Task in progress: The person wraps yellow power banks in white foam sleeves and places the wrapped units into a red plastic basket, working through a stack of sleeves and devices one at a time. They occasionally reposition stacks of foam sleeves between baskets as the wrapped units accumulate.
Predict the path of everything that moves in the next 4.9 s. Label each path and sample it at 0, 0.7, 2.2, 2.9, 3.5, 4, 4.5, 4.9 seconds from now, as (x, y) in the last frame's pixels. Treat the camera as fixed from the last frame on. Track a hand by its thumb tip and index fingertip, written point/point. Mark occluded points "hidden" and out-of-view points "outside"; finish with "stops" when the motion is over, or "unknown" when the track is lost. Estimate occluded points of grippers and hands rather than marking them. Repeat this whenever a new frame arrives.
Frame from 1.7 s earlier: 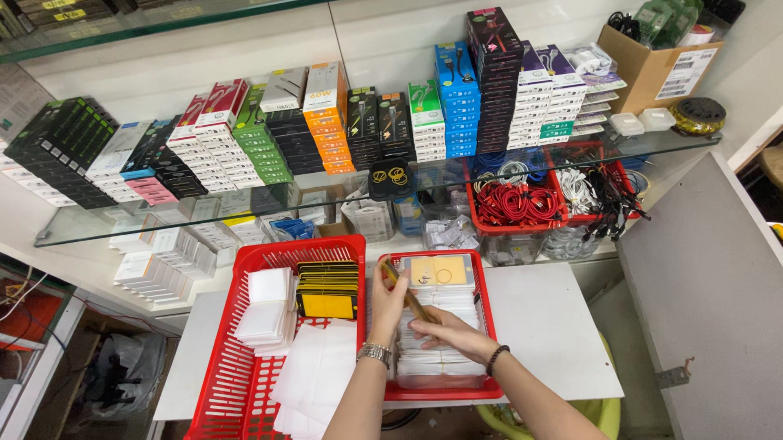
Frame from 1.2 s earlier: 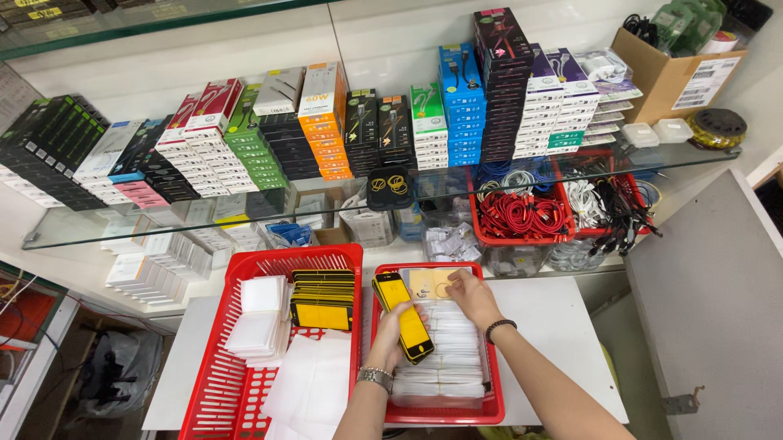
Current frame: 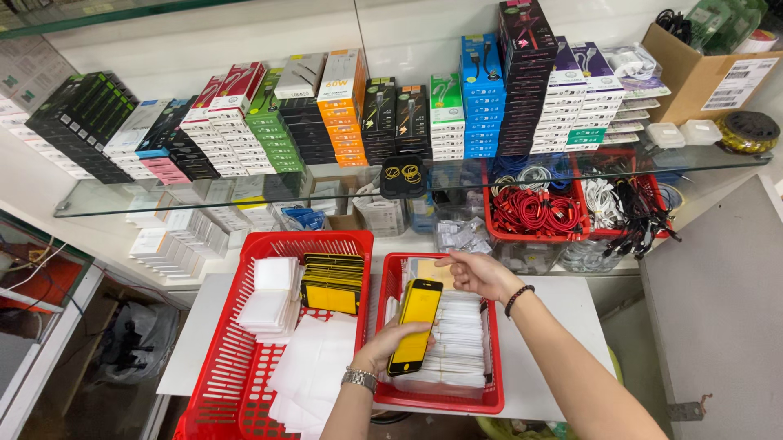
bundle of yellow and black phone-shaped panels: (415, 325) (390, 357) (207, 276) (217, 264) (216, 275) (218, 317) stops
left hand: (428, 323)/(433, 317) (430, 294)/(415, 279) (306, 290)/(332, 303) (321, 286)/(331, 289) (317, 297)/(325, 311) (304, 350)/(283, 349) (326, 363)/(293, 363) (335, 363)/(322, 364)
right hand: (451, 250)/(437, 264) (433, 316)/(417, 315) (338, 289)/(337, 274) (335, 280)/(349, 259) (337, 281)/(346, 277) (340, 367)/(352, 340) (335, 374)/(356, 336) (328, 375)/(349, 345)

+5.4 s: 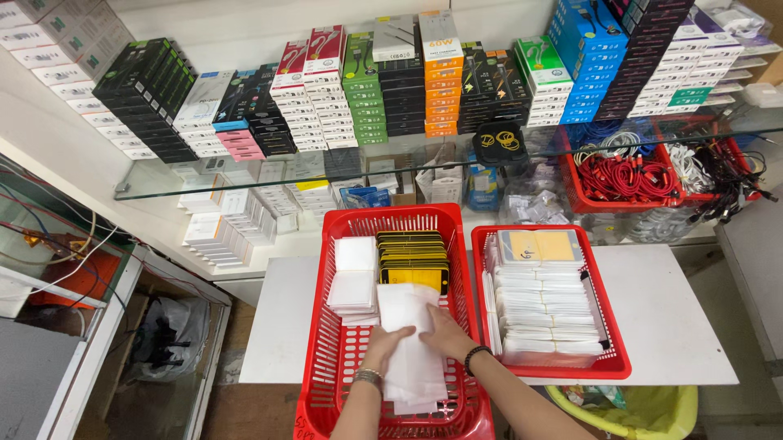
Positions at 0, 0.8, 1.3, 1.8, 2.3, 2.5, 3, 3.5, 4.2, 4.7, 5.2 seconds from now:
stack of white foam sleeves: (411, 343) (414, 291) (418, 304) (416, 298) (411, 297) (416, 297) (446, 288) (481, 233) (475, 214) (495, 193) (508, 224)
yellow rubber band: hidden hidden hidden hidden hidden hidden hidden hidden (495, 139) (485, 139) (520, 203)
left hand: (418, 328)/(404, 325) (409, 305)/(400, 284) (434, 320)/(407, 276) (422, 308)/(399, 277) (406, 292)/(394, 279) (402, 273)/(391, 267) (448, 255)/(434, 247) (462, 222)/(451, 219) (459, 209)/(444, 204) (477, 193)/(477, 188) (486, 217)/(490, 210)
right hand: (414, 334)/(426, 295) (415, 306)/(424, 269) (427, 282)/(429, 254) (398, 318)/(402, 273) (460, 257)/(455, 248) (438, 264)/(432, 261) (459, 225)/(449, 226) (479, 226)/(469, 227) (502, 133)/(495, 131) (490, 139)/(486, 142) (510, 180)/(508, 188)

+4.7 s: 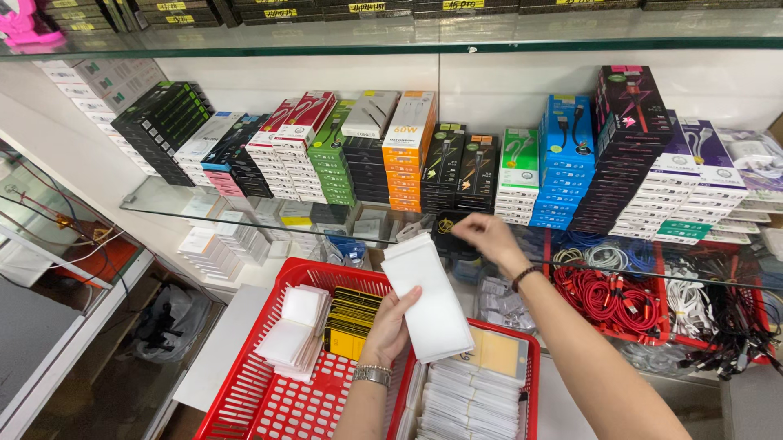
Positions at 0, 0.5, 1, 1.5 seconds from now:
stack of white foam sleeves: (427, 297) (428, 334) (408, 397) (406, 354)
yellow rubber band: (450, 229) (466, 307) (412, 359) (409, 342)
left hand: (417, 288)/(426, 280) (416, 318)/(429, 308) (430, 357)/(430, 346) (407, 344)/(370, 306)
right hand: (455, 230)/(452, 231) (462, 280)/(456, 288) (410, 362)/(393, 331) (429, 338)/(432, 343)

